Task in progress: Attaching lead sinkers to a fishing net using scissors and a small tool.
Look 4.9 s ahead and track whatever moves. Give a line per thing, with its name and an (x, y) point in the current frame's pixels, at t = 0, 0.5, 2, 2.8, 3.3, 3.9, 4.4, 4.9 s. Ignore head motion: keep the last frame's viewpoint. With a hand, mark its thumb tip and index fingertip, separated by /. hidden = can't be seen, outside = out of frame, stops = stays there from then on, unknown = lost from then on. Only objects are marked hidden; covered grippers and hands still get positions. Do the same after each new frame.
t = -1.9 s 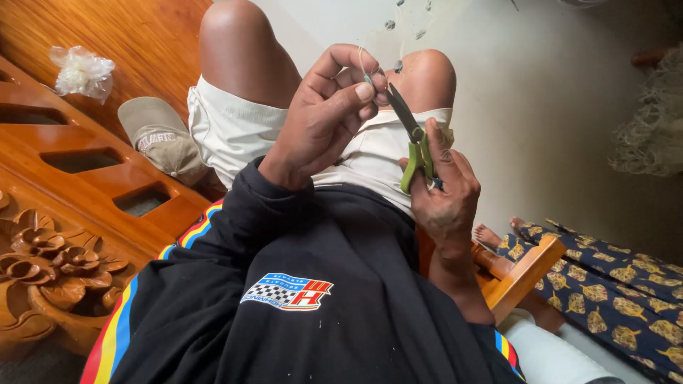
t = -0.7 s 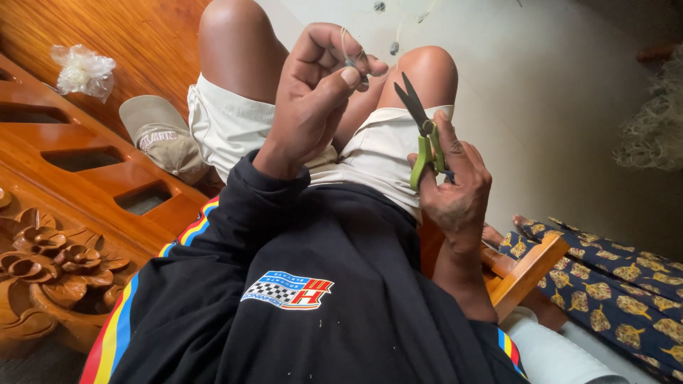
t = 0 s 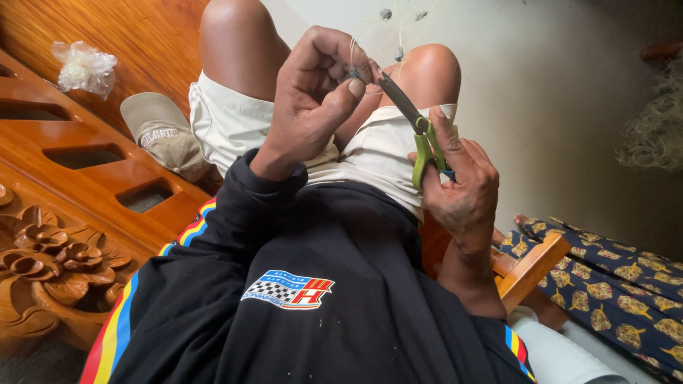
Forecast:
green-handled scissors: (422, 127) (431, 126) (411, 125) (419, 126) (435, 127) (417, 117) (416, 105) (401, 116)
blue netting needle: (450, 175) (457, 176) (450, 170) (461, 171) (471, 171) (445, 164) (439, 159) (431, 166)
net line with lead sinkers: (355, 74) (348, 67) (341, 72) (343, 77) (336, 59) (336, 55) (341, 57) (311, 31)
left hand: (362, 81)/(357, 65) (350, 68)/(345, 50) (366, 71)/(338, 69) (373, 79)/(342, 75) (354, 60)/(328, 62) (332, 37)/(328, 46) (348, 61)/(335, 66) outside/(289, 6)
right hand: (422, 153)/(438, 113) (421, 154)/(449, 111) (415, 162)/(423, 110) (436, 163)/(433, 111) (429, 159)/(444, 111) (407, 141)/(432, 102) (411, 124)/(437, 92) (405, 130)/(422, 103)

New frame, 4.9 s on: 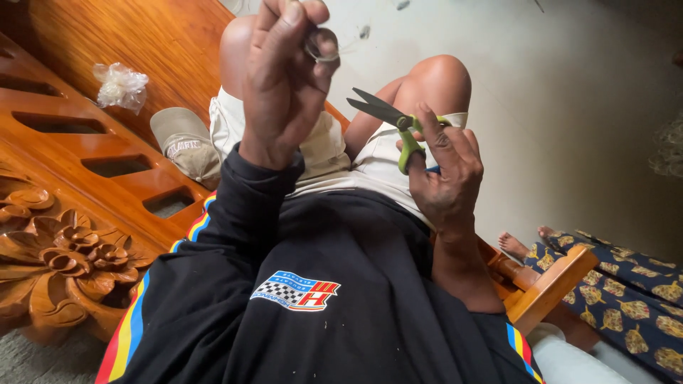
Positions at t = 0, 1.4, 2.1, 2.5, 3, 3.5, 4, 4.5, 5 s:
green-handled scissors: (403, 123) (420, 107) (399, 206) (399, 199) (409, 187) (417, 189) (415, 188) (401, 185) (401, 185)
blue netting needle: (434, 171) (448, 159) (426, 219) (422, 208) (435, 196) (439, 205) (443, 208) (504, 113) (410, 23)
net line with lead sinkers: (313, 45) (335, 70) (372, 40) outside outside outside outside (319, 50) (349, 64)
left hand: (297, 9)/(292, 23) (349, 77)/(333, 80) (385, 10)/(396, 9) outside unknown
right hand: (408, 136)/(423, 109) (424, 122)/(439, 94) (421, 225)/(417, 203) (421, 216)/(419, 199) (433, 206)/(434, 187) (432, 213)/(435, 189) (430, 214)/(435, 186) (526, 94)/(477, 97) outside

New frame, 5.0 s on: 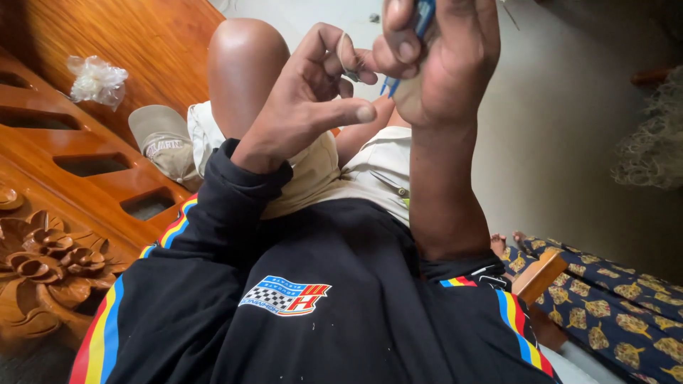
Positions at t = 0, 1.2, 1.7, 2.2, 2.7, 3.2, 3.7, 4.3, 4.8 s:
blue netting needle: (414, 37) hidden (426, 98) (426, 74) (430, 73) (428, 79) (422, 89) (423, 90) (391, 97)
net line with lead sinkers: (351, 73) (321, 61) (332, 75) (354, 89) (347, 79) (343, 70) (346, 80) (345, 79) (346, 74)
left hand: (372, 107)/(345, 68) (334, 58)/(317, 52) (358, 79)/(326, 71) (350, 64)/(344, 73) (351, 70)/(340, 72) (360, 76)/(339, 73) (364, 86)/(342, 81) (364, 86)/(343, 83) (364, 85)/(340, 77)
right hand: outside/(413, 7) (628, 130)/(589, 149) (376, 97)/(395, 62) (395, 71)/(398, 79) (402, 72)/(397, 77) (412, 71)/(405, 75) (406, 83)/(401, 89) (402, 88)/(398, 94) (398, 94)/(395, 96)

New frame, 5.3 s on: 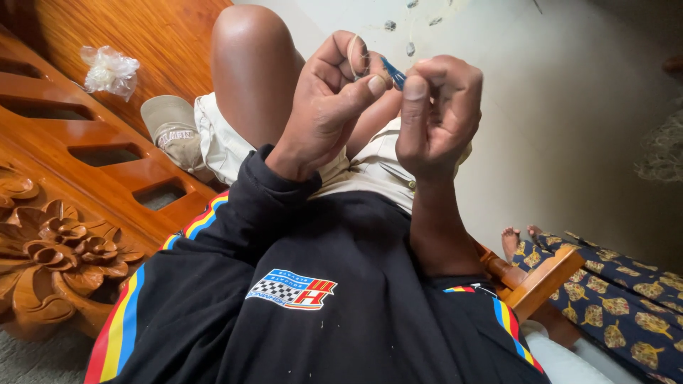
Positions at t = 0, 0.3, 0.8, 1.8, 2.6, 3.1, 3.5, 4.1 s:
blue netting needle: (401, 81) (406, 65) (418, 72) (441, 86) (385, 117) (391, 107) (398, 150) (336, 174)
net line with lead sinkers: (360, 73) (373, 84) (364, 68) (366, 78) (359, 64) (348, 49) (314, 35) (321, 68)
left hand: (384, 80)/(356, 74) (398, 87)/(368, 79) (388, 75)/(361, 66) (390, 80)/(365, 72) (377, 77)/(355, 67) (366, 64)/(342, 60) (331, 52)/(312, 51) (321, 93)/(317, 80)
right hand: (419, 82)/(423, 72) (418, 74)/(408, 54) (365, 192)/(358, 184) (432, 96)/(430, 73) (371, 115)/(359, 135) (372, 102)/(370, 129) (370, 147)/(359, 142) (321, 164)/(304, 156)

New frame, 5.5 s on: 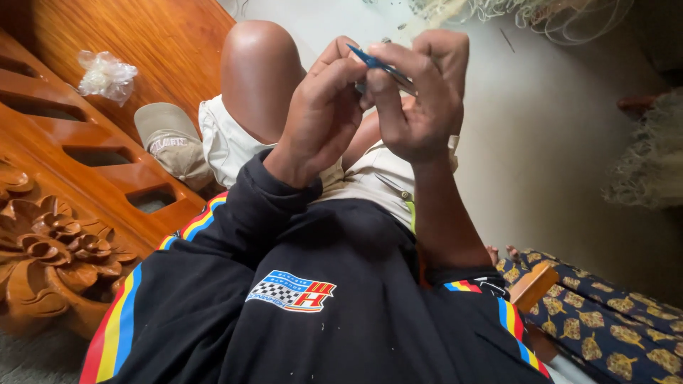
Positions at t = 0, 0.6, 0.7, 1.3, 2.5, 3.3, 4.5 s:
blue netting needle: (380, 66) (459, 109) (439, 129) (406, 160) (428, 96) (411, 95) (421, 170)
net line with lead sinkers: (360, 85) (361, 76) (360, 73) (353, 69) (363, 85) (380, 98) (372, 68)
left hand: (364, 65)/(348, 76) (360, 54)/(348, 67) (362, 57)/(350, 69) (381, 72)/(347, 81) (366, 55)/(356, 68) (389, 71)/(375, 88) (399, 73)/(362, 81)
right hand: (380, 74)/(381, 49) (439, 108)/(452, 85) (416, 128)/(423, 113) (380, 147)/(371, 143) (440, 97)/(438, 72) (406, 93)/(406, 75) (388, 151)/(375, 149)

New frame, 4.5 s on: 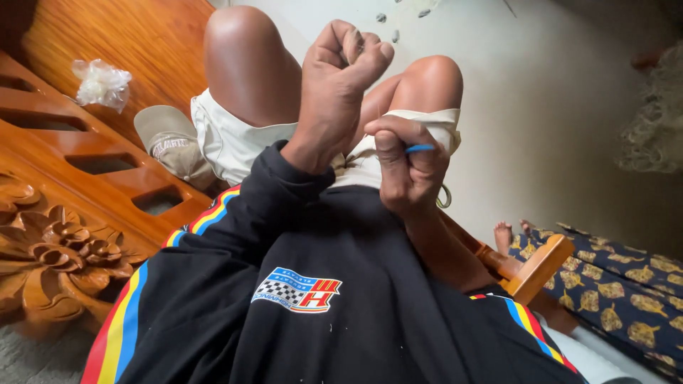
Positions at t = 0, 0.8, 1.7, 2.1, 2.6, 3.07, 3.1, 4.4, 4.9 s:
blue netting needle: (416, 149) (434, 29) (407, 32) (405, 37) (410, 28) (429, 41) (436, 31) (476, 239) (398, 36)
net line with lead sinkers: (356, 48) (361, 32) (363, 42) (366, 45) (370, 35) (369, 28) (371, 29) (349, 36) (342, 55)
left hand: (385, 51)/(348, 63) (351, 14)/(343, 17) (353, 23)/(347, 22) (360, 25)/(350, 28) (360, 23)/(354, 17) (354, 14)/(348, 11) (354, 12)/(349, 11) (376, 49)/(341, 19) (343, 16)/(330, 31)
right hand: (380, 133)/(368, 132) (454, 23)/(433, 11) (420, 15)/(406, 27) (414, 21)/(405, 29) (400, 36)/(413, 16) (419, 57)/(406, 40) (423, 45)/(416, 31) (462, 246)/(445, 237) (414, 27)/(396, 24)

